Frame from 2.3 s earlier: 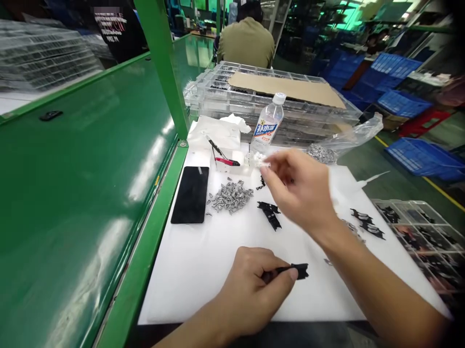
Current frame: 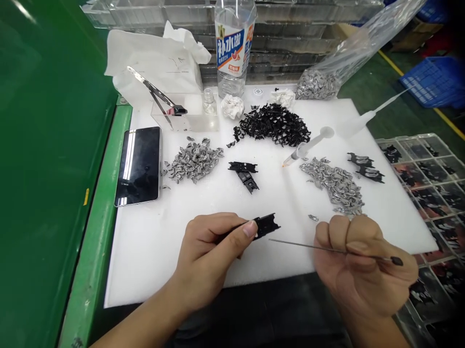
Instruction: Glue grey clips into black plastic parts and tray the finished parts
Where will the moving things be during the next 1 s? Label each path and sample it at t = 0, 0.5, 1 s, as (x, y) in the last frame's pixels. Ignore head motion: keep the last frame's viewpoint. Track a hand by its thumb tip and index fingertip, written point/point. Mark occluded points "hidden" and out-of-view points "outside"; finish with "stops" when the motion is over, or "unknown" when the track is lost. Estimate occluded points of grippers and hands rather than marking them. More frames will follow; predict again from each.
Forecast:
left hand: (255, 223)/(240, 260) (255, 225)/(240, 260) (265, 238)/(270, 246)
right hand: (352, 253)/(357, 247) (341, 257)/(347, 249) unknown

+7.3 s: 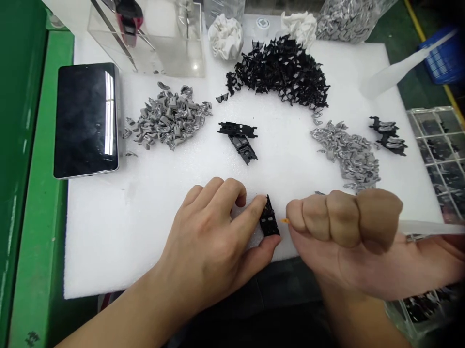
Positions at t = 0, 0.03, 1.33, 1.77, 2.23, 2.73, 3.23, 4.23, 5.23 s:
glue syringe with orange tip: (378, 226) (378, 226) hidden (377, 259) (402, 228) (356, 214) (354, 213) (358, 218) (361, 222)

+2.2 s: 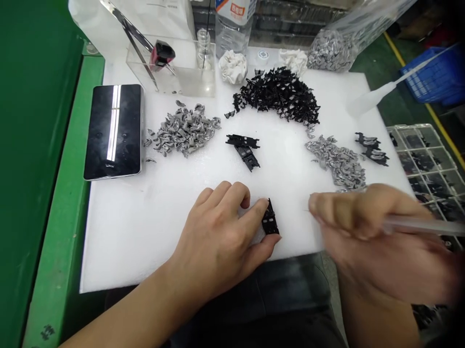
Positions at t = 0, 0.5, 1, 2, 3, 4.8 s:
glue syringe with orange tip: (381, 222) (344, 210) (344, 210) (347, 214) (349, 217) (362, 228)
right hand: (452, 229)/(396, 239) (423, 200)/(349, 223) (460, 186)/(352, 227) (463, 192)/(353, 229) (413, 198)/(357, 232) (457, 237)/(357, 243)

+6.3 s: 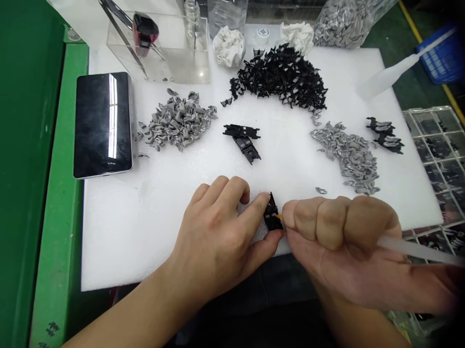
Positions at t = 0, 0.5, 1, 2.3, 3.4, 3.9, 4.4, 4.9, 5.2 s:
glue syringe with orange tip: (371, 240) (389, 151) (404, 78) stops
small grey clip: hidden hidden hidden (310, 213) (276, 217) stops
small grey clip: (320, 190) (320, 190) (320, 190) (320, 190) (320, 190) (320, 190) (320, 190) (322, 193) (302, 212)

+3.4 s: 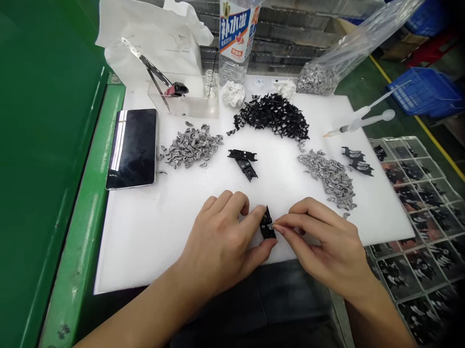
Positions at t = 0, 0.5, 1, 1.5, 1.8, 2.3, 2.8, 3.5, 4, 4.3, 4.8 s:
small grey clip: (307, 205) (307, 205) (307, 205) (308, 208) (292, 223) (299, 214) (294, 220) (290, 226) (265, 227) stops
right hand: (284, 227)/(276, 226) (283, 227)/(274, 225) (332, 207)/(326, 195) (319, 216)/(307, 207) (302, 228)/(298, 223) (304, 223)/(299, 217) (302, 222)/(299, 219) (296, 226)/(293, 222) (277, 229)/(267, 225) (283, 238)/(273, 230) (275, 249)/(264, 233)

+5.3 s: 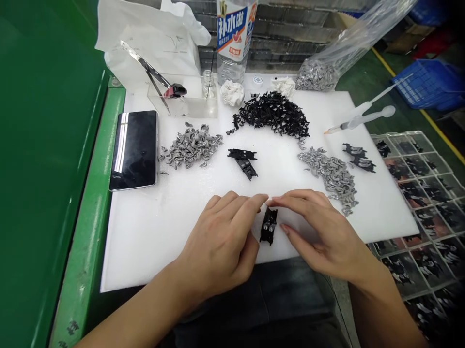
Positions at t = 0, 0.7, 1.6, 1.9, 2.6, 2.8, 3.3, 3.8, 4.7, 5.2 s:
black plastic part: (269, 225) (270, 222) (275, 219) (273, 218) (298, 211) (392, 154) (372, 136) stops
small grey clip: (272, 228) hidden (272, 218) (271, 217) (297, 207) hidden hidden hidden hidden hidden
small grey clip: (266, 226) hidden (269, 222) (269, 221) (296, 215) hidden hidden hidden hidden hidden
black plastic part: (247, 168) (247, 168) (247, 168) (247, 168) (247, 168) (247, 168) (251, 180) (269, 215) (266, 211) (267, 215)
left hand: (252, 233)/(271, 201) (257, 233)/(273, 220) (260, 230)/(270, 223) (259, 229)/(267, 224) (264, 232)/(265, 204) (257, 222)/(262, 206) (266, 231)/(272, 206) (256, 225)/(268, 221) (254, 222)/(263, 201) (253, 223)/(265, 208)
right hand: (288, 227)/(276, 199) (287, 227)/(271, 215) (286, 225)/(282, 208) (286, 222)/(282, 214) (318, 218)/(320, 203) (388, 164)/(391, 157) (389, 144)/(391, 131) (293, 137)/(289, 138) (296, 133)/(289, 137) (283, 152)/(281, 145)

